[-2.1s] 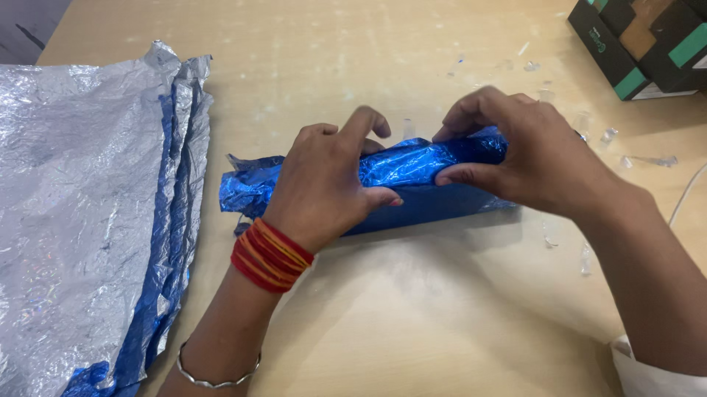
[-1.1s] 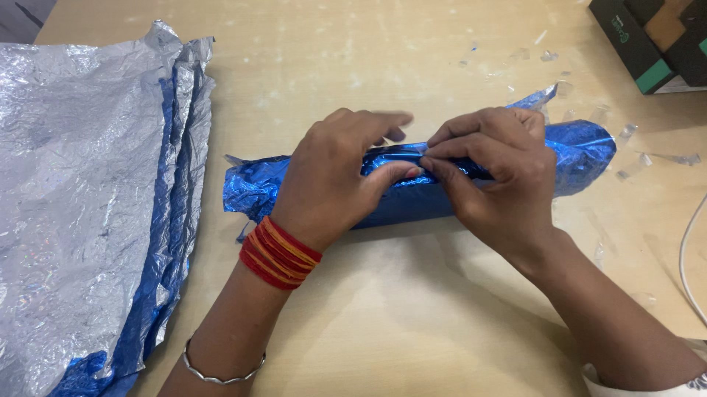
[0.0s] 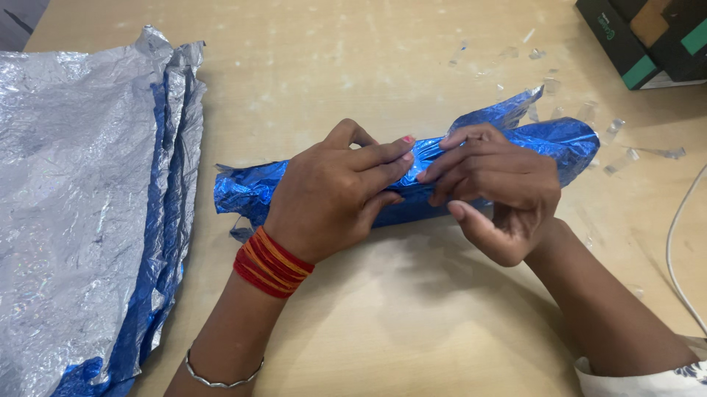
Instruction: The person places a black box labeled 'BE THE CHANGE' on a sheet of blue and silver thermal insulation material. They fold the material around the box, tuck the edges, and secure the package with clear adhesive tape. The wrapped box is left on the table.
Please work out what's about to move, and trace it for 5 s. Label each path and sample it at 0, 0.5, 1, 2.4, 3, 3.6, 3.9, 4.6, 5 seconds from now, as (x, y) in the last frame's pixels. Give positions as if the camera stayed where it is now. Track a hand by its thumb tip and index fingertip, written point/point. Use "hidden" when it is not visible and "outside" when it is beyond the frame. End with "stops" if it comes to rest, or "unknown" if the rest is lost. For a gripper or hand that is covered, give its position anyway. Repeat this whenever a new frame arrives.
box wrapped in blue foil: (409, 180) (420, 186) (372, 188) (394, 171) (416, 180) (402, 166) stops
left hand: (397, 201)/(415, 160) (377, 215)/(336, 76) (318, 160)/(283, 202) (382, 203)/(373, 160) (397, 260)/(388, 168) (357, 184)/(351, 157) (412, 254)/(390, 193) (429, 282)/(434, 228) (443, 283)/(432, 222)
right hand: (452, 201)/(452, 205) (436, 191)/(453, 144) (412, 214)/(417, 172) (411, 297)/(399, 279) (471, 201)/(457, 193) (457, 212)/(443, 188) (452, 225)/(441, 190) (449, 228)/(439, 203) (450, 233)/(436, 217)

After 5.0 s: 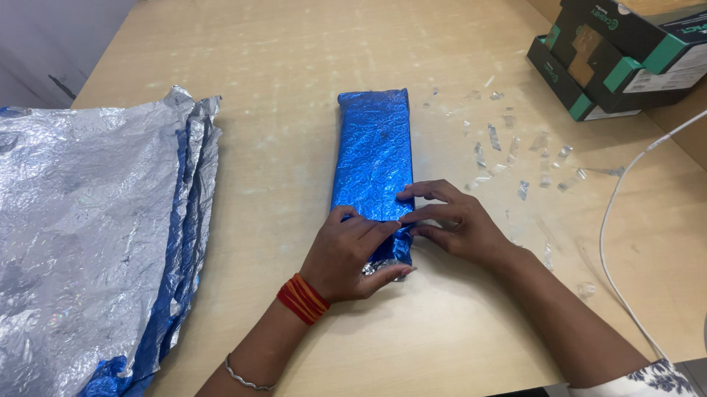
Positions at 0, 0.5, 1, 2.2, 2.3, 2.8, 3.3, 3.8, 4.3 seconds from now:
left hand: (408, 272)/(396, 223) (405, 248)/(395, 217) (416, 258)/(392, 255) (339, 201)/(338, 199) (321, 211)/(327, 202) (330, 264)/(304, 235) (309, 258)/(319, 253) (302, 239)/(330, 239) (320, 247)/(333, 244)

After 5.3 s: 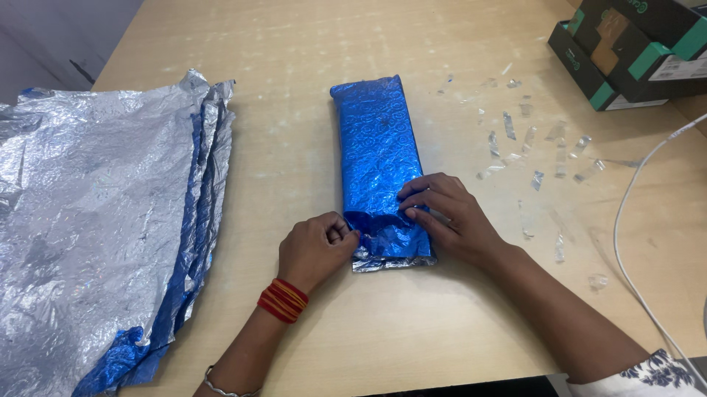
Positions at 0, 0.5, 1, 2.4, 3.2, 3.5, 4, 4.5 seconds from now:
left hand: (357, 235)/(342, 244) (363, 225)/(334, 242) (351, 239)/(332, 247) (354, 225)/(352, 186) (356, 220)/(355, 196) (357, 222)/(354, 196) (367, 220)/(390, 205) (370, 218)/(380, 200)
right hand: (410, 216)/(405, 210) (375, 207)/(373, 198) (366, 222)/(361, 195) (374, 228)/(362, 225) (421, 223)/(441, 227) (422, 230)/(432, 228) (415, 233)/(418, 229) (411, 237)/(398, 218)

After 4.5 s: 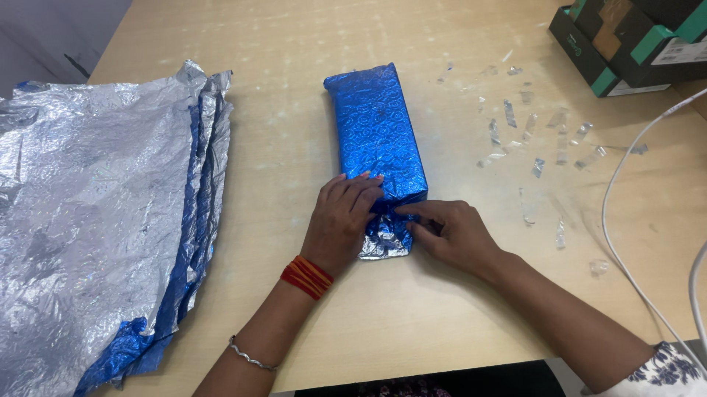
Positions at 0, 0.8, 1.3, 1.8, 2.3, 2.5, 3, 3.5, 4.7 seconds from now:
left hand: (372, 210)/(382, 191) (390, 221)/(386, 212) (387, 229)/(385, 216) (387, 225)/(388, 220) (385, 231)/(383, 226) (366, 223)/(371, 207) (372, 214)/(359, 170) (379, 214)/(371, 178) (350, 243)/(347, 235)
right hand: (413, 228)/(399, 209) (419, 214)/(415, 211) (424, 198)/(422, 173) (422, 199)/(423, 183) (421, 204)/(420, 180) (420, 206)/(419, 192) (406, 207)/(428, 169) (397, 211)/(418, 169) (412, 236)/(401, 222)

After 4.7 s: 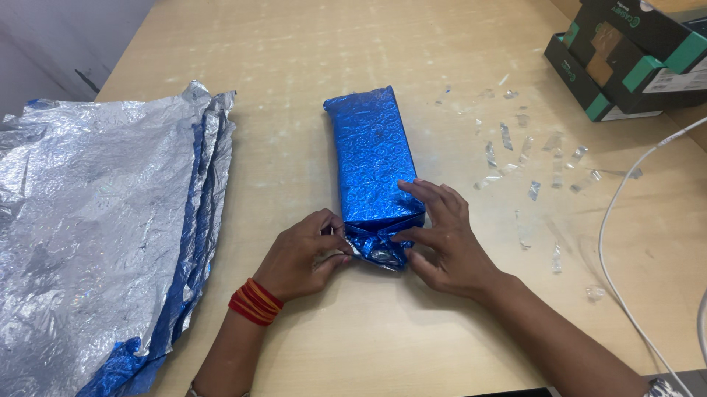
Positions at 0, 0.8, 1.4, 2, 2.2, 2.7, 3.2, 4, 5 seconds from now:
left hand: (348, 264)/(346, 256) (360, 231)/(355, 207) (373, 237)/(359, 210) (377, 235)/(358, 198) (375, 235)/(358, 198) (376, 233)/(359, 197) (375, 234)/(358, 196) (386, 246)/(375, 237) (386, 239)/(382, 217)
right hand: (410, 258)/(399, 244) (372, 262)/(380, 257) (391, 229)/(401, 229) (427, 244)/(393, 236) (419, 262)/(394, 238) (402, 242)/(408, 226) (399, 257)/(401, 235) (403, 238)/(410, 230) (401, 234)/(408, 227)

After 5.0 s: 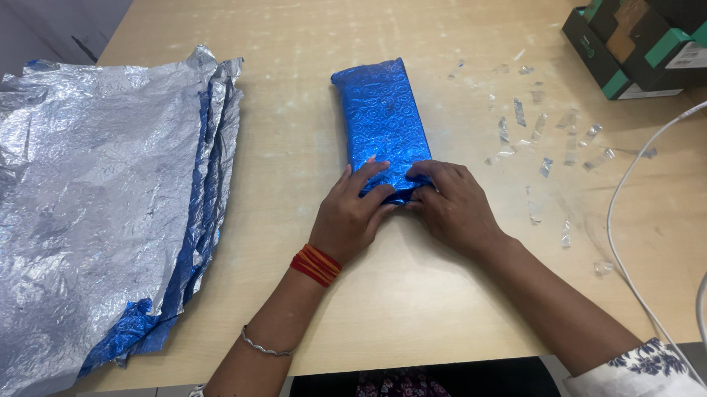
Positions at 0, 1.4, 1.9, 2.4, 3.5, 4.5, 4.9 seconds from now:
clear adhesive tape piece: (531, 204) (531, 204) (532, 186) (532, 193) (431, 193) (405, 189) (407, 183)
right hand: (411, 206)/(419, 199) (432, 186)/(438, 163) (545, 193)/(536, 181) (536, 196)/(536, 189) (433, 217)/(442, 196) (410, 193)/(416, 182) (410, 178)/(418, 169)

